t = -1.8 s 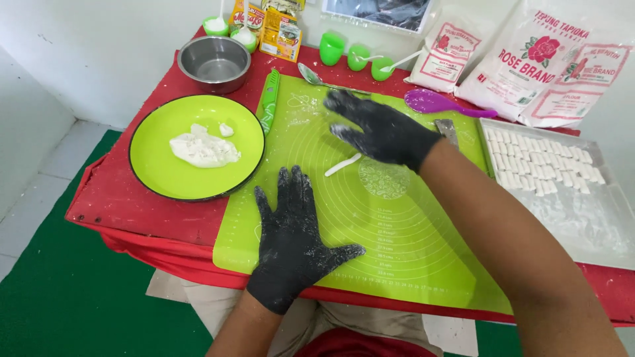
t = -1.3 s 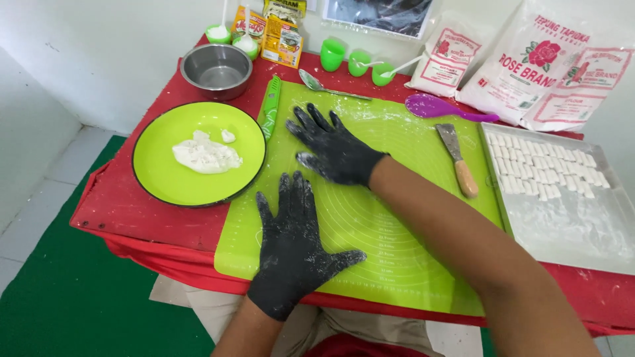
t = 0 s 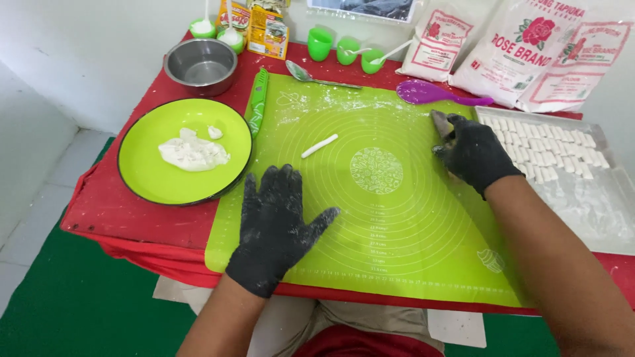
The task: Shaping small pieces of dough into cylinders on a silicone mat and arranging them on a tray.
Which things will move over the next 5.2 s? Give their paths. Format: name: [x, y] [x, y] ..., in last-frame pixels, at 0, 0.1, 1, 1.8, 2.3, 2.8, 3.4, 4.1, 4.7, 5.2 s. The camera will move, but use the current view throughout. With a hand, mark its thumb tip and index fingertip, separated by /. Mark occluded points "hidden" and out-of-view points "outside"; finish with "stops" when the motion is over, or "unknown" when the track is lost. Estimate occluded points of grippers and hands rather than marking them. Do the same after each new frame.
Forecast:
metal scraper with wooden handle: [446, 133] [434, 137] [310, 82] [304, 104] [283, 118] [282, 120] [265, 110] [257, 119] [249, 121] [250, 122]
left hand: [334, 216]/[298, 171] [331, 207]/[296, 159] [329, 207]/[286, 160] [330, 208]/[287, 160] [329, 208]/[285, 161] [330, 209]/[286, 160] [330, 208]/[285, 160] [332, 211]/[290, 161] stops
right hand: [434, 145]/[445, 119] [438, 152]/[447, 126] [358, 85]/[371, 57] [354, 85]/[357, 82] [328, 99]/[338, 75] [328, 100]/[335, 78] [311, 101]/[314, 77] [313, 107]/[319, 88] [308, 107]/[316, 90] [307, 107]/[314, 90]

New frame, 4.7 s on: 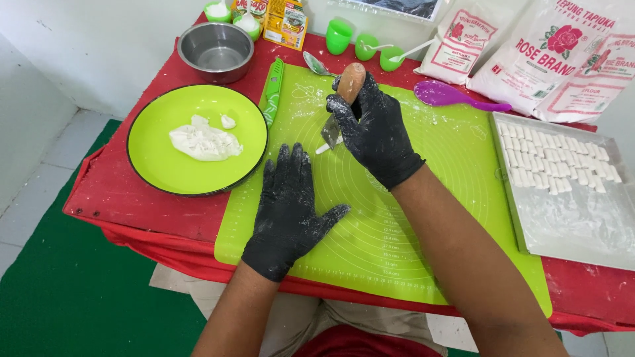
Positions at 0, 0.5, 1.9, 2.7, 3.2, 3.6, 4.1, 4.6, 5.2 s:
metal scraper with wooden handle: [339, 108] [338, 109] [334, 109] [342, 108] [359, 102] [355, 104] stops
right hand: [333, 100]/[342, 82] [332, 100]/[341, 82] [327, 104]/[335, 79] [334, 99]/[347, 77] [357, 92]/[364, 75] [351, 96]/[363, 72] [350, 97]/[361, 74] [345, 96]/[355, 84] [345, 98]/[355, 80]

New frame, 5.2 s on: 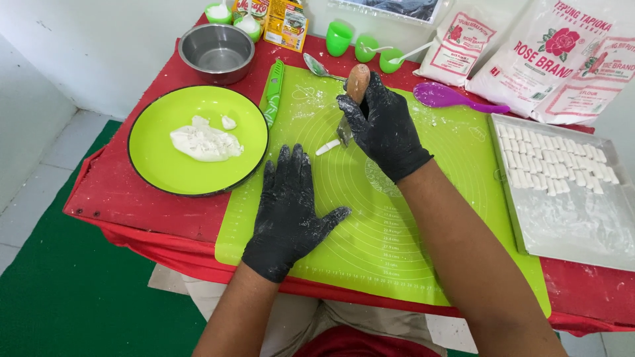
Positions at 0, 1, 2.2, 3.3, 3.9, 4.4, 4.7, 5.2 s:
metal scraper with wooden handle: [350, 105] [401, 98] [394, 106] [397, 102] [404, 93] [363, 107] [357, 105] [359, 100]
left hand: [347, 212]/[308, 156] [347, 209]/[308, 156] [347, 209]/[308, 156] [339, 136]/[342, 134] [345, 120]/[344, 113] [345, 110]/[347, 90] stops
right hand: [345, 99]/[355, 81] [413, 75]/[408, 87] [407, 86]/[402, 96] [413, 77]/[409, 84] [419, 68]/[418, 68] [361, 97]/[377, 70] [351, 102]/[364, 76] [350, 98]/[362, 68]

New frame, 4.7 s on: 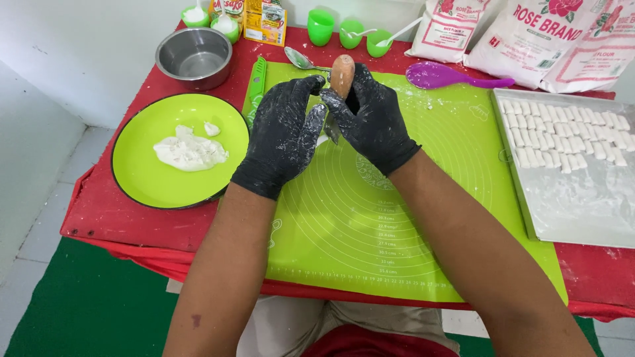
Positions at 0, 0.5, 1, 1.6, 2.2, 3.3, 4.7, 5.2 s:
metal scraper with wooden handle: [336, 98] [337, 93] [355, 87] [390, 86] [388, 88] [386, 91] stops
left hand: [320, 105]/[320, 81] [320, 106]/[318, 83] [325, 111]/[323, 93] [326, 133]/[330, 136] [328, 134]/[330, 132] [330, 137]/[335, 137] [328, 144]/[337, 139] [342, 139]/[334, 136]
right hand: [330, 96]/[340, 67] [327, 92]/[337, 58] [355, 70]/[362, 51] [401, 58]/[397, 66] [398, 61]/[395, 70] [397, 63]/[394, 75] [394, 67]/[392, 78] [391, 68]/[393, 74]

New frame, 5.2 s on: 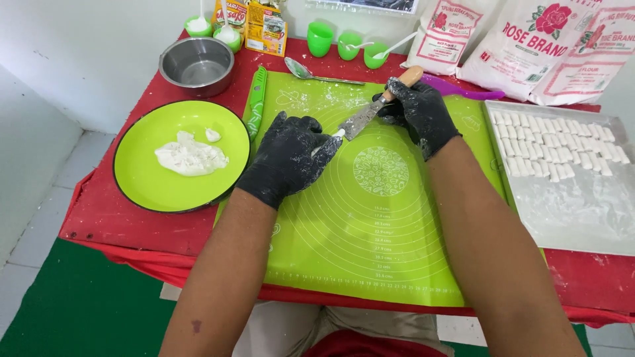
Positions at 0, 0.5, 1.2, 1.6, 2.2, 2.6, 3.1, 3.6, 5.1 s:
metal scraper with wooden handle: [378, 104] [377, 106] [377, 106] [376, 106] [374, 107] [375, 111] [373, 108] [373, 108] [625, 248]
small white dough cylinder: [339, 134] [339, 135] [339, 135] [337, 134] [338, 134] [337, 134] [337, 135] [334, 132] [568, 207]
left hand: [339, 146]/[331, 144] [339, 145]/[331, 143] [339, 144]/[331, 145] [342, 146]/[333, 146] [342, 145]/[334, 146] [336, 139]/[329, 145] [338, 137]/[328, 146] [334, 136]/[325, 144] [332, 132]/[343, 120]
right hand: [386, 80]/[388, 85] [385, 82]/[386, 89] [384, 81]/[385, 87] [383, 83]/[386, 88] [380, 85]/[386, 88] [380, 90]/[380, 100] [377, 89]/[382, 93] [378, 88]/[378, 94] outside

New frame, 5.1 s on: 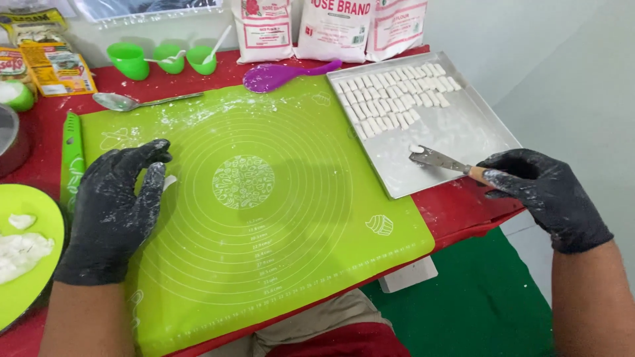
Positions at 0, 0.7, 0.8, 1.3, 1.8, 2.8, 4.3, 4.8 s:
metal scraper with wooden handle: [464, 169] [450, 164] [450, 164] [456, 133] [440, 118] [438, 119] [468, 117] [299, 153]
small white dough cylinder: [417, 149] [418, 148] [418, 147] [434, 115] [414, 114] [417, 114] [417, 114] hidden
left hand: [155, 166]/[164, 149] [162, 171]/[169, 153] [163, 171]/[170, 154] [164, 171]/[172, 152] [165, 170]/[170, 148] [165, 171]/[170, 147] [162, 171]/[168, 147] [106, 157]/[105, 132]
right hand: [488, 181]/[489, 167] [441, 172]/[439, 151] [445, 171]/[438, 150] [451, 141]/[441, 124] [433, 124]/[428, 109] [434, 125]/[424, 112] [471, 127]/[466, 112] [317, 164]/[289, 147]

